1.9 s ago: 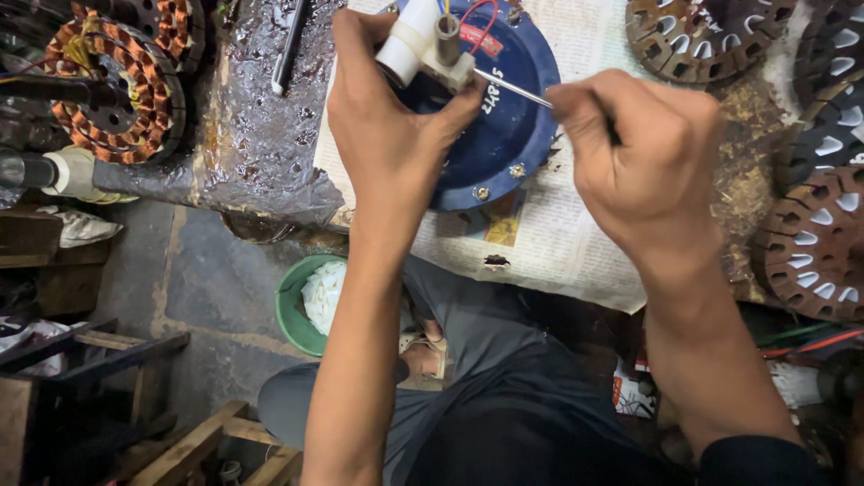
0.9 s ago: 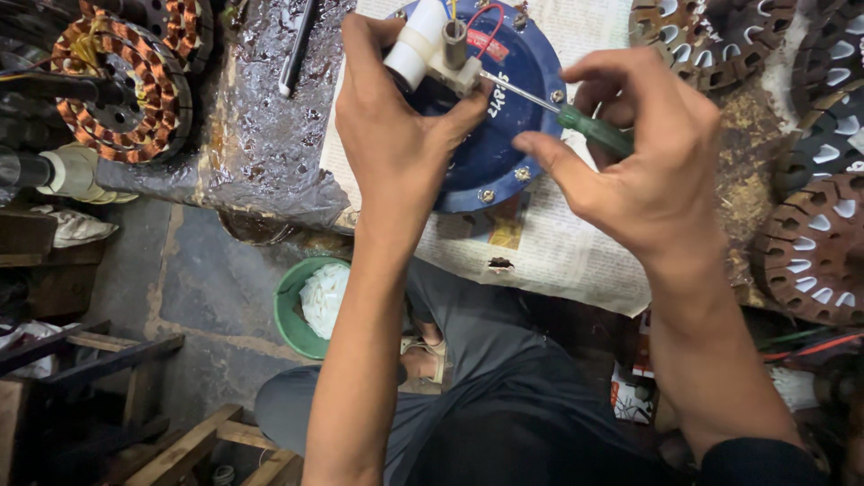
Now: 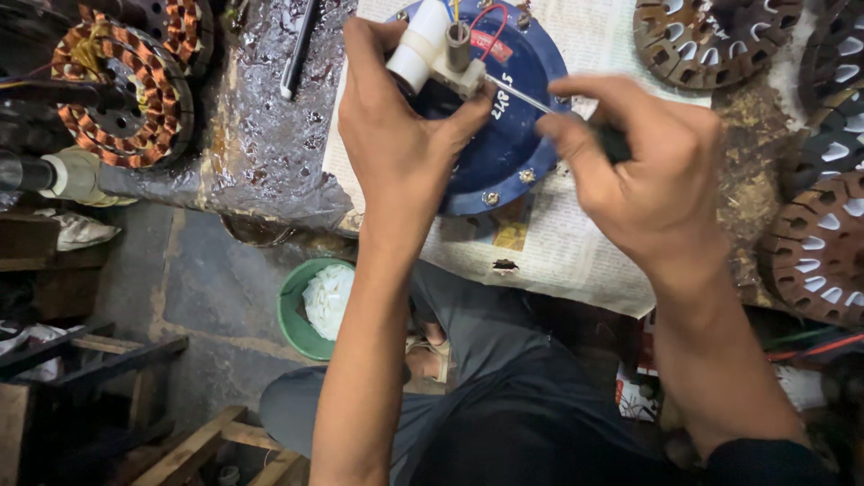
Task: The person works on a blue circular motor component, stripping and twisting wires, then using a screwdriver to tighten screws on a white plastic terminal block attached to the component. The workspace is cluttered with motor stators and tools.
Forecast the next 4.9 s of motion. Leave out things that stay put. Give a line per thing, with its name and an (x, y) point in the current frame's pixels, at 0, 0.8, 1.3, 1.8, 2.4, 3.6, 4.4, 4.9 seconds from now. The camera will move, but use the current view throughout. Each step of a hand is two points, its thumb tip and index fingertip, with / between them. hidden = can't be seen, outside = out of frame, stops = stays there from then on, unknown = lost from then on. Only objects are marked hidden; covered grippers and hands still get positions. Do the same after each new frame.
green-handled screwdriver: (562, 119) (561, 114) (547, 101) (548, 106) (567, 102) (556, 138) (510, 92) (513, 85)
left hand: (488, 81)/(403, 39) (490, 81)/(404, 36) (491, 80)/(405, 32) (493, 80)/(407, 36) (490, 78)/(402, 29) (480, 79)/(417, 30) (479, 84)/(420, 1) (478, 81)/outside
right hand: (554, 126)/(566, 96) (552, 124)/(563, 106) (556, 105)/(541, 121) (545, 135)/(560, 108) (542, 117)/(545, 83) (539, 145)/(535, 108) (546, 144)/(522, 99) (546, 110)/(518, 84)

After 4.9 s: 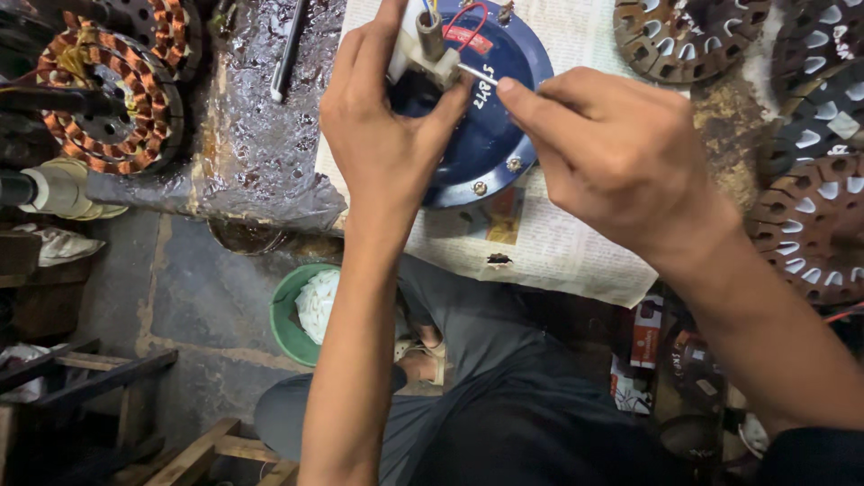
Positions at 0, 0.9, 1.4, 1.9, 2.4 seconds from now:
green-handled screwdriver: (497, 84) (544, 139) (523, 111) stops
blue fan motor with white terminal block: (466, 103) (475, 109) (490, 108) stops
left hand: (463, 81)/outside (469, 83)/outside (484, 72)/(433, 28) (483, 73)/(437, 35) (484, 76)/(437, 37)
right hand: (530, 107)/(501, 82) (525, 141)/(524, 104) (525, 135)/(529, 100) (534, 131)/(533, 102) (537, 128)/(535, 99)

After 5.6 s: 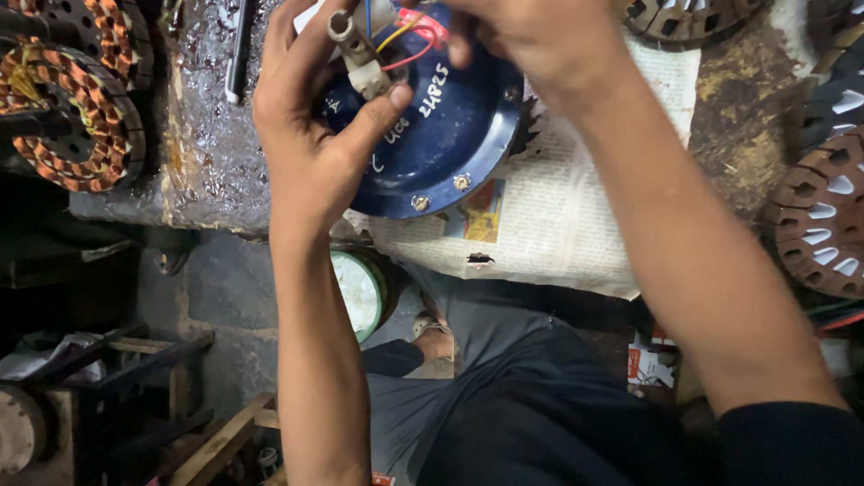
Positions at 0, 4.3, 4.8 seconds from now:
blue fan motor with white terminal block: (419, 113) (392, 131) (389, 138)
left hand: (405, 96)/(356, 13) (320, 69)/(307, 29) (315, 70)/(297, 48)

